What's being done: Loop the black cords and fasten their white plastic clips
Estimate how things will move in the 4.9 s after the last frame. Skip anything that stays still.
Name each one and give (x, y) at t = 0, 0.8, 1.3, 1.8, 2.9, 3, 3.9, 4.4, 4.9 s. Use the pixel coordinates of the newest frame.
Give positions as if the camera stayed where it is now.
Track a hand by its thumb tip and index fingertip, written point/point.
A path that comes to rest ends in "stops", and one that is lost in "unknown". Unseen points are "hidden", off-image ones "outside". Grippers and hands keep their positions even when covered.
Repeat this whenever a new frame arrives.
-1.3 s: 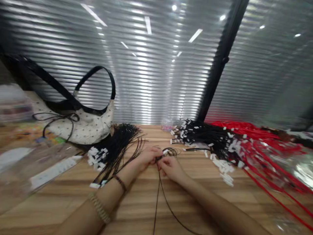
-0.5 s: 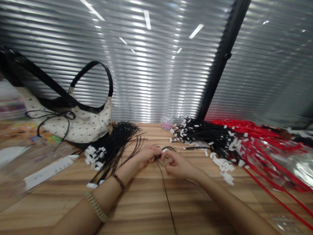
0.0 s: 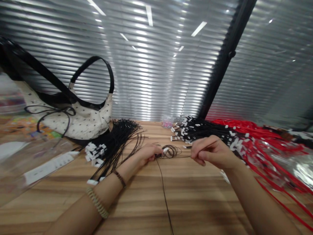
black cord bundle with white clips: (169, 152) (165, 153) (166, 153) (166, 153) (166, 153) (166, 153) (161, 144) (177, 166) (169, 153)
left hand: (164, 151)/(160, 154) (164, 151)/(162, 153) (164, 149)/(162, 152) (165, 149)/(162, 152) (164, 150)/(162, 153) (165, 151)/(163, 154) (155, 132)/(154, 132) (171, 162)/(168, 165) (167, 153)/(163, 156)
right hand: (197, 157)/(191, 158) (166, 159)/(165, 164) (168, 157)/(166, 163) (167, 158)/(167, 163) (167, 158)/(167, 164) (167, 158)/(167, 163) (163, 164)/(163, 167) (178, 140)/(166, 147) (153, 211)/(143, 207)

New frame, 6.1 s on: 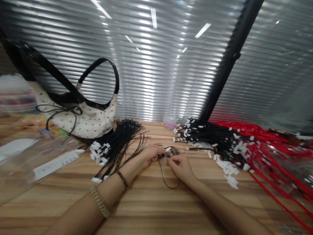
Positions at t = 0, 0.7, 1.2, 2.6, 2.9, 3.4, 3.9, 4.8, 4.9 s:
black cord bundle with white clips: (170, 155) (170, 154) (169, 154) (171, 151) (164, 145) (171, 141) (171, 153) (170, 132) (170, 129)
left hand: (168, 151)/(164, 154) (167, 151)/(165, 154) (168, 150)/(166, 154) (170, 150)/(169, 154) (161, 138)/(159, 141) (164, 136)/(164, 135) (174, 140)/(171, 145) (151, 123)/(150, 127) (142, 120)/(141, 122)
right hand: (168, 160)/(169, 168) (168, 158)/(169, 166) (170, 155)/(172, 159) (170, 154)/(171, 159) (169, 154)/(170, 159) (169, 153)/(169, 159) (179, 150)/(180, 150) (200, 135)/(197, 132) (208, 130)/(201, 130)

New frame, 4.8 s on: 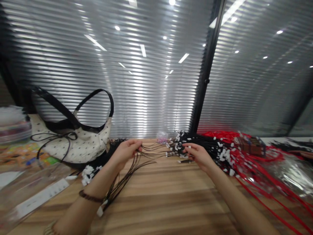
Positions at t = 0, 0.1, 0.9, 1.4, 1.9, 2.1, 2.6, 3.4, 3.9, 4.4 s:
black cord bundle with white clips: (160, 148) (160, 145) (163, 152) (161, 148) (157, 148) (149, 145) (147, 144) (155, 156) (169, 145) (199, 138)
left hand: (143, 142)/(142, 145) (135, 140)/(134, 142) (142, 146)/(141, 146) (132, 146)/(132, 142) (125, 143)/(124, 139) (113, 136)/(111, 134) (105, 133)/(105, 130) (124, 137)/(121, 136) (145, 149)/(143, 151) (185, 145)/(179, 132)
right hand: (186, 148)/(184, 145) (191, 143)/(187, 143) (186, 145)/(185, 147) (190, 145)/(191, 144) (189, 145)/(183, 148) (184, 157)/(179, 152) (182, 156)/(178, 153) (191, 172)/(187, 158) (198, 141)/(196, 137) (216, 138)/(217, 133)

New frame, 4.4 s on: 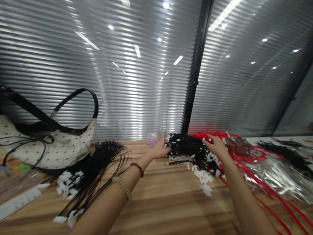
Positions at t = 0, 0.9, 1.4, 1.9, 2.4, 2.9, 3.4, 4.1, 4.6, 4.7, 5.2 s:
black cord bundle with loose ends: (106, 185) (106, 185) (106, 185) (106, 185) (106, 185) (102, 178) (76, 154) (81, 158) (100, 189) (104, 195) (146, 205)
left hand: (172, 147)/(168, 134) (141, 218)/(155, 200) unknown
right hand: (203, 139)/(205, 134) (140, 196)/(134, 195) unknown

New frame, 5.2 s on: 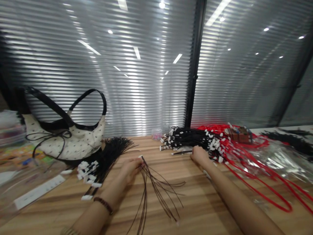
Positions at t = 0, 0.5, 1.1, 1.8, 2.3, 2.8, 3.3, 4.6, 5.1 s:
black cord bundle with loose ends: (154, 189) (157, 195) (157, 190) (153, 199) (152, 200) (154, 202) (154, 203) (155, 202) (156, 201)
small white plastic clip: hidden (157, 161) (153, 154) (156, 152) (155, 155) (153, 156) (152, 158) (152, 156) (152, 155)
left hand: (145, 161)/(143, 160) (151, 160)/(148, 165) (154, 157)/(152, 163) (153, 157)/(151, 164) (152, 155)/(151, 163) (152, 156)/(151, 164) (152, 156)/(150, 164) (151, 156)/(150, 160) (150, 156)/(149, 160)
right hand: (193, 155)/(193, 155) (157, 157)/(160, 160) (155, 153)/(155, 153) (158, 151)/(157, 151) (155, 155)/(156, 154) (154, 155)/(154, 156) (153, 157)/(153, 158) (154, 156)/(155, 160) (148, 159)/(149, 165)

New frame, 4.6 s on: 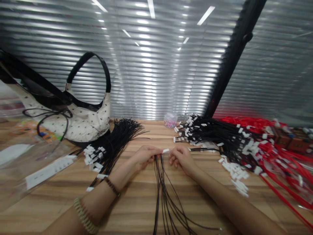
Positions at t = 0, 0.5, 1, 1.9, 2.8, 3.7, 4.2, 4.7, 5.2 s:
black cord bundle with loose ends: (164, 193) (164, 192) (165, 192) (165, 191) (164, 192) (163, 192) (160, 188) (158, 195) (157, 194)
small white plastic clip: (166, 151) (166, 150) (165, 150) (163, 152) (163, 153) (162, 152) (163, 147) (162, 156) (162, 155)
left hand: (165, 151)/(162, 155) (163, 152)/(162, 155) (163, 152)/(161, 154) (162, 151)/(156, 155) (162, 152)/(157, 156) (162, 152)/(158, 155) (162, 147)/(159, 150) (161, 155)/(154, 159) (160, 155)/(156, 161)
right hand: (168, 150)/(169, 155) (161, 155)/(161, 161) (167, 161)/(166, 158) (169, 155)/(170, 161) (171, 160)/(170, 165) (166, 158)/(166, 161) (169, 156)/(164, 167) (164, 142)/(163, 142) (159, 159)/(156, 167)

